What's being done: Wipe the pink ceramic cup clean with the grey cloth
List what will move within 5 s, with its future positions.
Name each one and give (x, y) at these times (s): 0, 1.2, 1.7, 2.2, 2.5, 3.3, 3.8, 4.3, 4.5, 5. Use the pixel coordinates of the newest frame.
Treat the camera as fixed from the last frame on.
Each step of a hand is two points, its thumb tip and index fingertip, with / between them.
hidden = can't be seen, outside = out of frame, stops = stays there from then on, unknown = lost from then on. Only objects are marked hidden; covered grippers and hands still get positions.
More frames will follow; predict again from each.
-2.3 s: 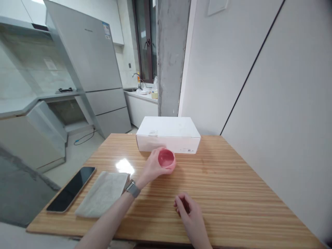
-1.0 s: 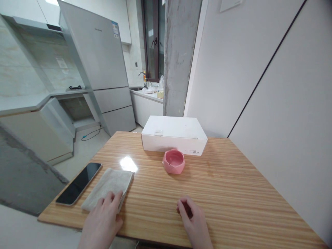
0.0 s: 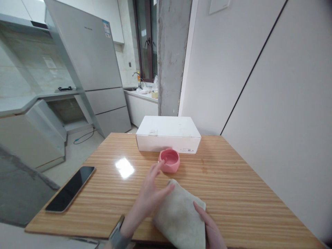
pink faceted ceramic cup: (169, 160) (170, 163) (167, 166) (168, 162) (166, 170) (168, 168) (166, 168) (168, 165) (167, 172) (166, 167)
folded grey cloth: (163, 194) (176, 157) (175, 160) (178, 160) (175, 166) (177, 163) (174, 164) (178, 162) (176, 167) (174, 163)
left hand: (172, 187)/(167, 166) (163, 149)/(171, 148) (165, 152)/(170, 153) (168, 155)/(173, 150) (166, 159)/(170, 163) (167, 153)/(174, 156) (167, 157)/(165, 163) (167, 153)/(173, 155) (166, 161)/(168, 165) (167, 162)/(166, 160)

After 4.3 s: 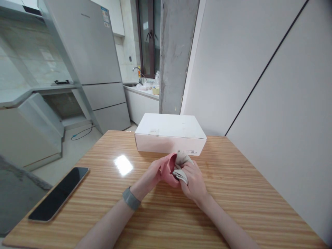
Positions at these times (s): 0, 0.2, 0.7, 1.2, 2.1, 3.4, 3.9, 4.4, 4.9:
pink faceted ceramic cup: (170, 170) (168, 177) (168, 171) (172, 165) (170, 162) (174, 181) (170, 167) (173, 181) (170, 168)
folded grey cloth: (182, 167) (179, 174) (178, 168) (183, 163) (183, 164) (184, 173) (181, 165) (182, 173) (181, 165)
left hand: (170, 156)/(175, 158) (168, 164)/(170, 169) (169, 166)/(168, 163) (171, 162)/(174, 158) (173, 165)/(173, 160) (170, 162)/(175, 169) (172, 165)/(169, 167) (170, 162)/(175, 168) (169, 163)/(171, 166)
right hand: (179, 175)/(177, 179) (177, 185)/(177, 187) (174, 175)/(171, 176) (180, 171)/(177, 174) (179, 174)/(176, 178) (187, 185)/(186, 188) (180, 175)/(178, 180) (185, 185)/(184, 189) (177, 174)/(175, 179)

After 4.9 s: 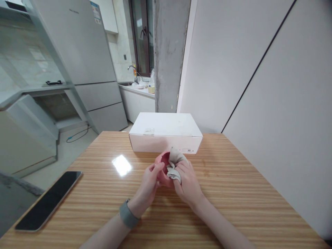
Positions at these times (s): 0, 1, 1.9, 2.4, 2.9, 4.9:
pink faceted ceramic cup: (165, 168) (175, 185) (169, 185) (168, 167) (174, 175) (172, 170)
folded grey cloth: (176, 165) (178, 171) (177, 174) (195, 162) (185, 158) (189, 160)
left hand: (164, 163)/(167, 165) (170, 167)/(172, 171) (166, 165)/(168, 171) (159, 156)/(166, 154) (163, 161)/(176, 167) (163, 159)/(172, 161)
right hand: (173, 174)/(171, 179) (182, 175)/(184, 186) (181, 186)/(181, 191) (203, 155)/(191, 149) (188, 157)/(182, 158) (190, 160)/(186, 155)

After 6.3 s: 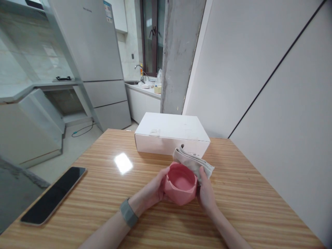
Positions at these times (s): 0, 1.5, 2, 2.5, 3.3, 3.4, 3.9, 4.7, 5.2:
pink faceted ceramic cup: (181, 184) (177, 172) (180, 174) (180, 177) (180, 180) (180, 184) (175, 170) (177, 181) (178, 172)
left hand: (170, 168)/(181, 173) (167, 167)/(174, 167) (167, 162)/(178, 163) unknown

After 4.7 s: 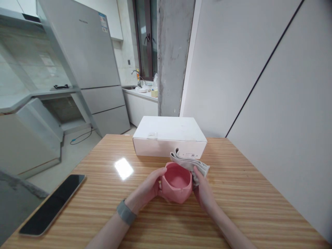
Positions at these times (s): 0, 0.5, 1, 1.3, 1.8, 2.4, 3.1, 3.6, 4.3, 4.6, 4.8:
pink faceted ceramic cup: (176, 183) (177, 173) (178, 184) (177, 183) (178, 177) (176, 177) (176, 187) (176, 175) (176, 175) (181, 177) (180, 185)
left hand: (168, 170)/(174, 171) (172, 174)/(166, 158) (168, 171)/(171, 178) (169, 173)/(169, 177) (171, 171)/(177, 172) (167, 171)/(171, 175) (167, 169)/(174, 174) (167, 168)/(174, 165) (170, 173)/(171, 175) (169, 168)/(180, 173) (168, 168)/(180, 177)

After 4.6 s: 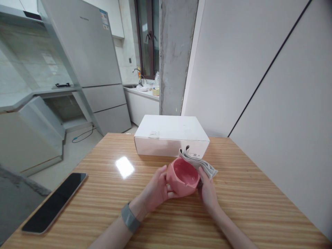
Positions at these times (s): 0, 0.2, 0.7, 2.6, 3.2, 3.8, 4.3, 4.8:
pink faceted ceramic cup: (183, 177) (182, 185) (178, 173) (179, 175) (183, 199) (181, 182) (184, 184) (182, 180)
folded grey cloth: (199, 165) (194, 165) (194, 164) (194, 164) (187, 169) (193, 165) (193, 162) (196, 162)
left hand: (171, 168)/(182, 173) (170, 168)/(182, 176) (172, 171)/(178, 167) (172, 174)/(167, 175) (174, 174)/(184, 179) (172, 170)/(174, 169) (170, 170)/(177, 182) (178, 177)/(179, 167)
right hand: (198, 165)/(193, 161) (196, 165)/(188, 163) (194, 167)/(190, 160) (195, 168)/(189, 162) (191, 167)/(185, 168) (193, 167)/(187, 163) (195, 163)/(185, 164) (197, 166)/(190, 161)

